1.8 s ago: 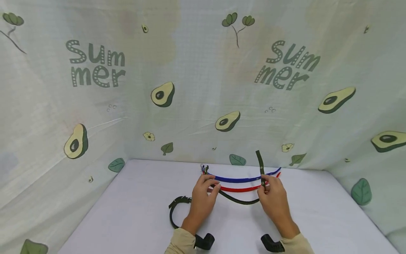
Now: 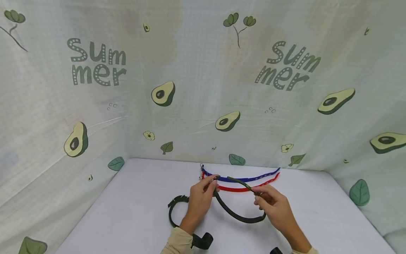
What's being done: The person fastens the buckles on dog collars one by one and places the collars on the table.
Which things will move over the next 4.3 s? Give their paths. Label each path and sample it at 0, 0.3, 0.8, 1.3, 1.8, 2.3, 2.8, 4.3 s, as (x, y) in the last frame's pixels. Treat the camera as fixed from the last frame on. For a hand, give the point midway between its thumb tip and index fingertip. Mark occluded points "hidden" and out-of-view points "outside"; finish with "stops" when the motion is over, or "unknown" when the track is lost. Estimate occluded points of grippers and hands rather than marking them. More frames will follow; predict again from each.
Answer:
dark green dog collar: (246, 220) (247, 223) (249, 226) (250, 228) (249, 228) (251, 227) (249, 227) (247, 234)
left hand: (218, 181) (218, 181) (224, 187) (225, 188) (225, 186) (231, 188) (235, 191) (243, 195)
right hand: (256, 196) (257, 198) (257, 199) (257, 200) (256, 197) (255, 197) (253, 198) (243, 200)

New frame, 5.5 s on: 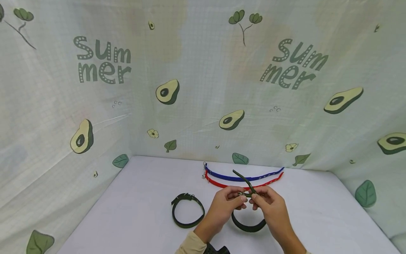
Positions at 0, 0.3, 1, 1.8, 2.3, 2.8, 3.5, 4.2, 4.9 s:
dark green dog collar: (249, 229) (247, 229) (246, 231) (246, 229) (245, 230) (241, 231) (238, 227) stops

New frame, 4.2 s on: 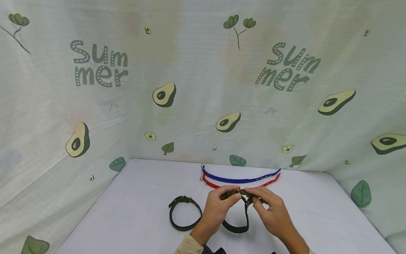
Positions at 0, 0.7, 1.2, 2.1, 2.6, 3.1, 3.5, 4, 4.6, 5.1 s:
dark green dog collar: (237, 229) (235, 227) (238, 232) (245, 228) (248, 225) (248, 230) (249, 233) (249, 236) stops
left hand: (243, 194) (241, 193) (244, 195) (235, 187) (231, 185) (240, 191) (249, 198) (250, 199) (248, 198) (246, 197)

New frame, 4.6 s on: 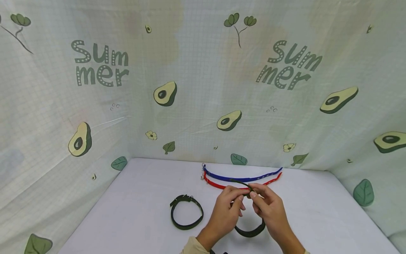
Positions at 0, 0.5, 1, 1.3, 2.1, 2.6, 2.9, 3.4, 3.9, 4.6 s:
dark green dog collar: (249, 234) (248, 235) (246, 235) (245, 235) (245, 231) (244, 230) (242, 229) (241, 232) stops
left hand: (249, 197) (247, 196) (240, 189) (242, 190) (244, 194) stops

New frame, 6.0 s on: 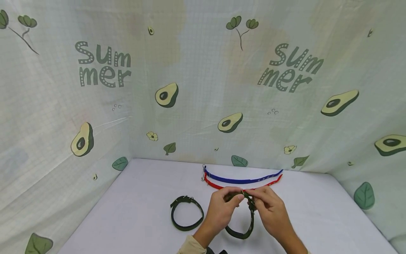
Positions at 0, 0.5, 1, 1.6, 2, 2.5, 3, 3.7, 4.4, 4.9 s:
dark green dog collar: (240, 236) (240, 239) (240, 236) (241, 238) (240, 245) (232, 240) (229, 236) (226, 236) stops
left hand: (245, 195) (244, 195) (239, 193) (241, 196) (236, 203) (222, 203) (217, 206) (214, 209) stops
right hand: (254, 196) (252, 195) (250, 197) (248, 198) (245, 203) (241, 213) (241, 217) (239, 220) (237, 218) (235, 218)

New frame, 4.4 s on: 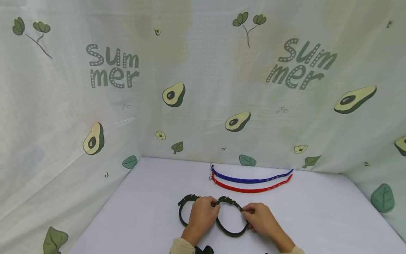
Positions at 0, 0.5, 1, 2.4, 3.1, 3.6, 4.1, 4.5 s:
left hand: (220, 208) (220, 207) (218, 207) (219, 198) (221, 194) (223, 189) stops
right hand: (244, 218) (243, 217) (242, 218) (266, 202) (277, 192) stops

